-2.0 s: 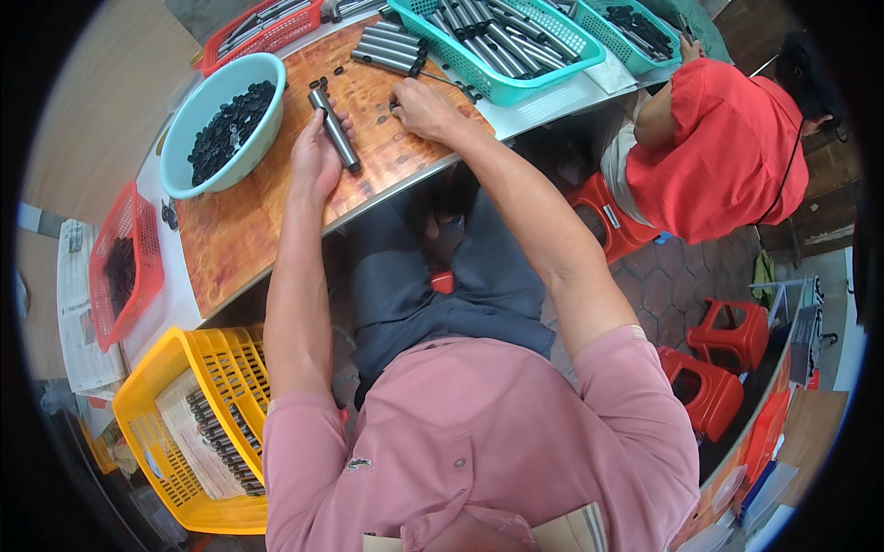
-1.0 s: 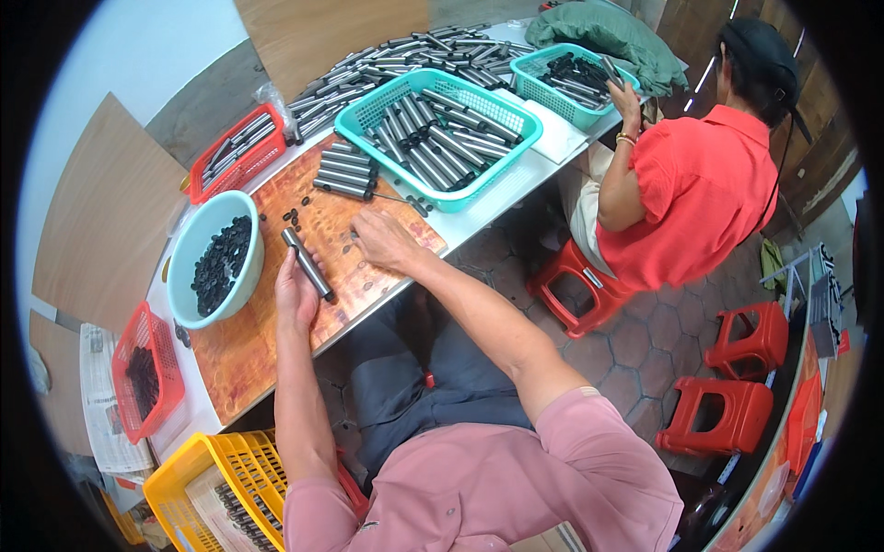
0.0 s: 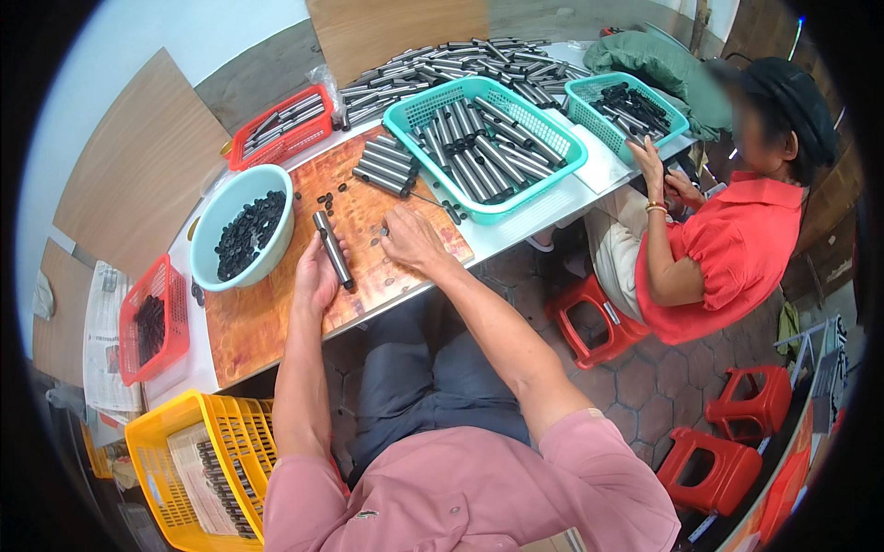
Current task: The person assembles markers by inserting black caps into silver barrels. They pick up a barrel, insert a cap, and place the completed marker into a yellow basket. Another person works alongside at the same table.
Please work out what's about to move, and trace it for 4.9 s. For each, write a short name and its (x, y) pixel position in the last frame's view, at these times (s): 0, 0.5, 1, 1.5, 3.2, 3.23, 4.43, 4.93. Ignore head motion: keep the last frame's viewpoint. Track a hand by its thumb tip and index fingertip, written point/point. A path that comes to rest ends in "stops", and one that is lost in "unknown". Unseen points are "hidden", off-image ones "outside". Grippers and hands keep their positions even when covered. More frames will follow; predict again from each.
silver marker barrel: (334, 251) (340, 249) (344, 247) (350, 234) (339, 233) (340, 234) (353, 247) (349, 250)
black oval cap: (384, 230) (388, 228) (390, 226) (379, 211) hidden hidden hidden hidden
left hand: (317, 231)/(333, 221) (324, 233)/(336, 226) (328, 232)/(342, 227) (335, 219)/(346, 211) (328, 213)/(341, 204) (329, 214)/(343, 206) (349, 224)/(366, 241) (347, 224)/(366, 242)
right hand: (386, 234)/(391, 224) (389, 233)/(393, 221) (392, 231)/(396, 221) (383, 219)/(383, 205) (337, 217)/(330, 201) (337, 217)/(330, 198) (340, 203)/(339, 203) (340, 196)/(339, 201)

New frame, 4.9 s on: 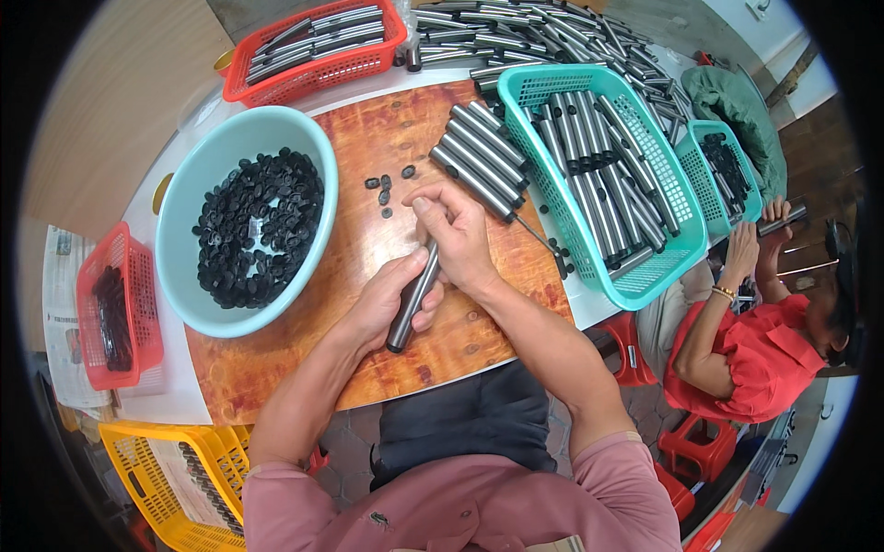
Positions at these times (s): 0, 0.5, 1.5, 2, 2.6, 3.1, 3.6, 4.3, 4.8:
silver marker barrel: (418, 291) (418, 291) (421, 290) (419, 276) (415, 263) (419, 268) (420, 267) (414, 269) (412, 267)
left hand: (418, 247)/(442, 279) (420, 244)/(443, 277) (424, 250)/(448, 278) (432, 259)/(445, 265) (423, 273)/(427, 239) (429, 274)/(429, 246) (433, 274)/(428, 252) stops
right hand: (415, 201)/(407, 203) (418, 199)/(409, 202) (421, 200)/(417, 205) (424, 200)/(425, 201) (447, 244)/(439, 228) (454, 259)/(448, 245) (454, 247)/(449, 239) (410, 204)/(418, 202) (412, 202)/(421, 199)

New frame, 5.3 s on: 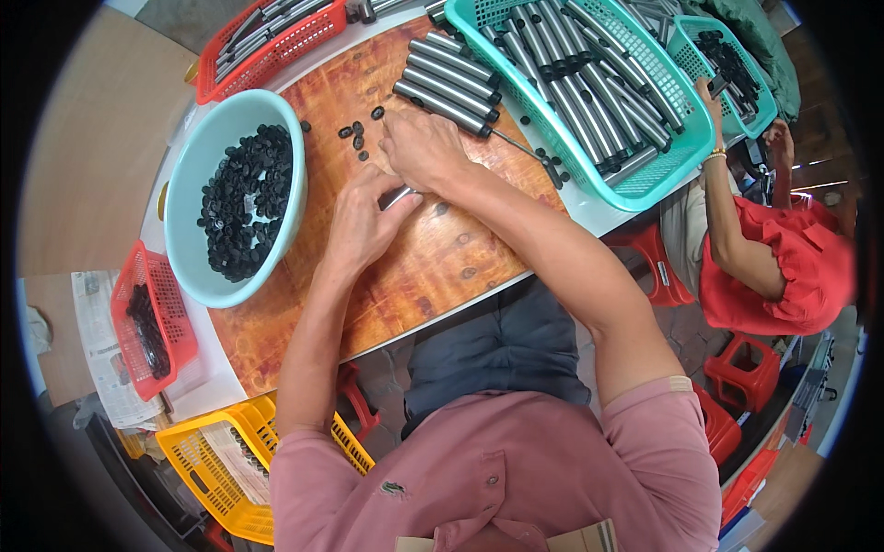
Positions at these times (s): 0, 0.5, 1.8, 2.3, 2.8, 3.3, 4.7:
silver marker barrel: (391, 199) (401, 192) (367, 182) (372, 185) (382, 191) stops
left hand: (415, 200)/(406, 186) (415, 196)/(401, 179) (361, 148)/(384, 145) (358, 147)/(387, 151) (377, 154)/(400, 155) (375, 160)/(386, 138) (364, 160)/(385, 146)
right hand: (388, 139)/(397, 133) (387, 117)/(396, 123) (409, 305)/(392, 295) (403, 152)/(394, 148) (400, 161)/(394, 143) (396, 168)/(397, 147) (411, 158)/(410, 137)

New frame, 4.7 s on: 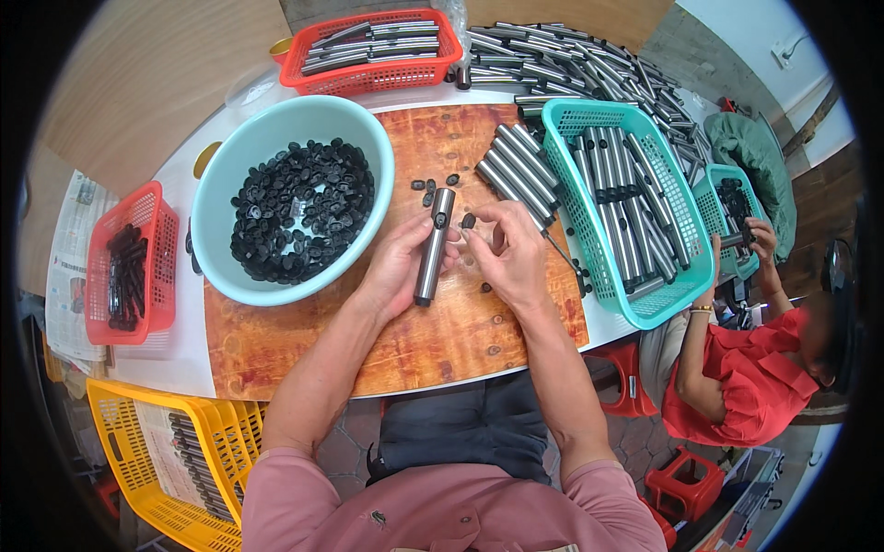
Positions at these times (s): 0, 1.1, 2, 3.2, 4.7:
black oval cap: (468, 221) (452, 229) hidden hidden hidden
left hand: (428, 218)/(448, 212) (441, 225)/(451, 211) (444, 227)/(461, 242) (454, 256)/(450, 232) (461, 265)/(455, 246)
right hand: (473, 234)/(480, 215) (460, 238)/(462, 222) (462, 225)/(470, 200) (477, 228)/(473, 209) (457, 190)/(461, 191)

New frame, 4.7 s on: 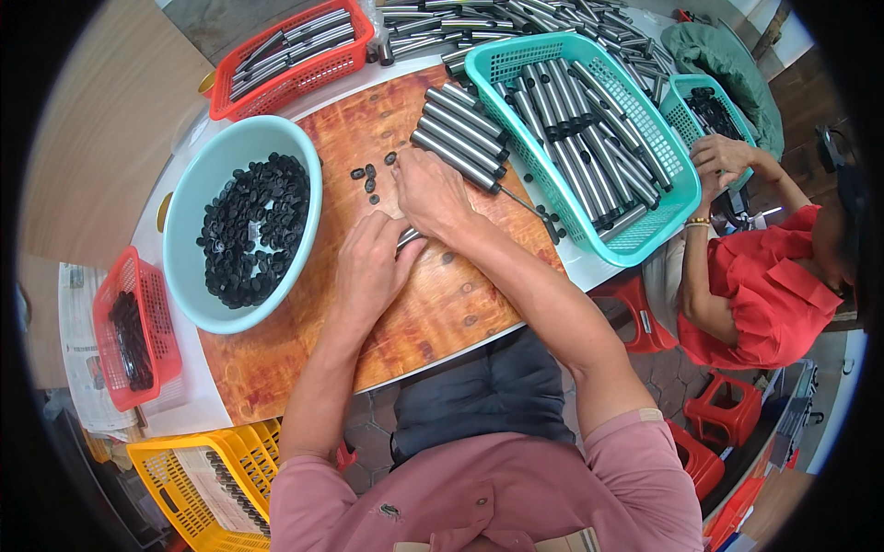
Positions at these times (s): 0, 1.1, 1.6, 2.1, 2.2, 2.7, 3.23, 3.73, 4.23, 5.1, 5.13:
silver marker barrel: (405, 239) (374, 297) (236, 468) (206, 443) (209, 435) (227, 438) (227, 436) hidden hidden hidden hidden
silver marker barrel: (456, 160) (456, 160) (456, 160) (456, 160) (456, 160) (456, 160) (456, 160) (456, 160) (443, 166) (419, 210) (424, 212)
left hand: (419, 243)/(408, 226) (375, 271)/(389, 263) (236, 465)/(217, 437) (196, 439)/(183, 447) (201, 433)/(187, 441) (216, 435)/(212, 439) (213, 431)/(205, 434) (172, 452)/(165, 453) (256, 382)/(254, 368) (415, 204)/(425, 186) (419, 205)/(428, 186)
right hand: (399, 169)/(406, 168) (400, 161)/(402, 158) (416, 149)/(418, 145) (419, 155)/(421, 149) (418, 160)/(419, 153) (415, 172)/(416, 165) (413, 181)/(413, 175) (409, 181)/(413, 174) (460, 177)/(463, 170) (447, 194)/(442, 200) (454, 183)/(450, 192)

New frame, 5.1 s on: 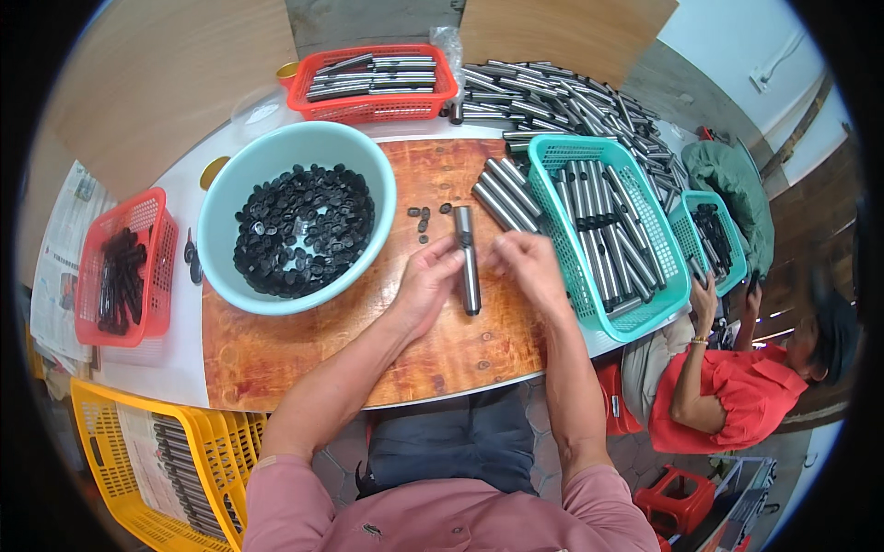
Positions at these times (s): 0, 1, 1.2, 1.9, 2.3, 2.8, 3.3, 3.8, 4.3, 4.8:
silver marker barrel: (467, 259) (473, 278) (459, 257) (468, 281) (442, 247) (438, 247) (440, 250) (443, 252) (439, 254) (439, 260)
black oval cap: (445, 208) (445, 208) (445, 208) hidden hidden hidden hidden (449, 231) (449, 233) hidden
left hand: (464, 252)/(473, 239) (466, 276)/(485, 261) (454, 247)/(469, 234) (459, 276)/(483, 263) (434, 232)/(451, 218) (426, 226)/(444, 228) (430, 230)/(443, 225) (434, 236)/(444, 217) (432, 238)/(439, 219) (428, 229)/(451, 232)
right hand: (494, 243)/(486, 249) (496, 243)/(498, 238) (537, 250)/(537, 247) (451, 222)/(450, 214) (457, 231)/(452, 233) (459, 245)/(456, 233) (459, 245)/(457, 235) (455, 241)/(455, 219) (456, 241)/(457, 229) (452, 239)/(459, 220)

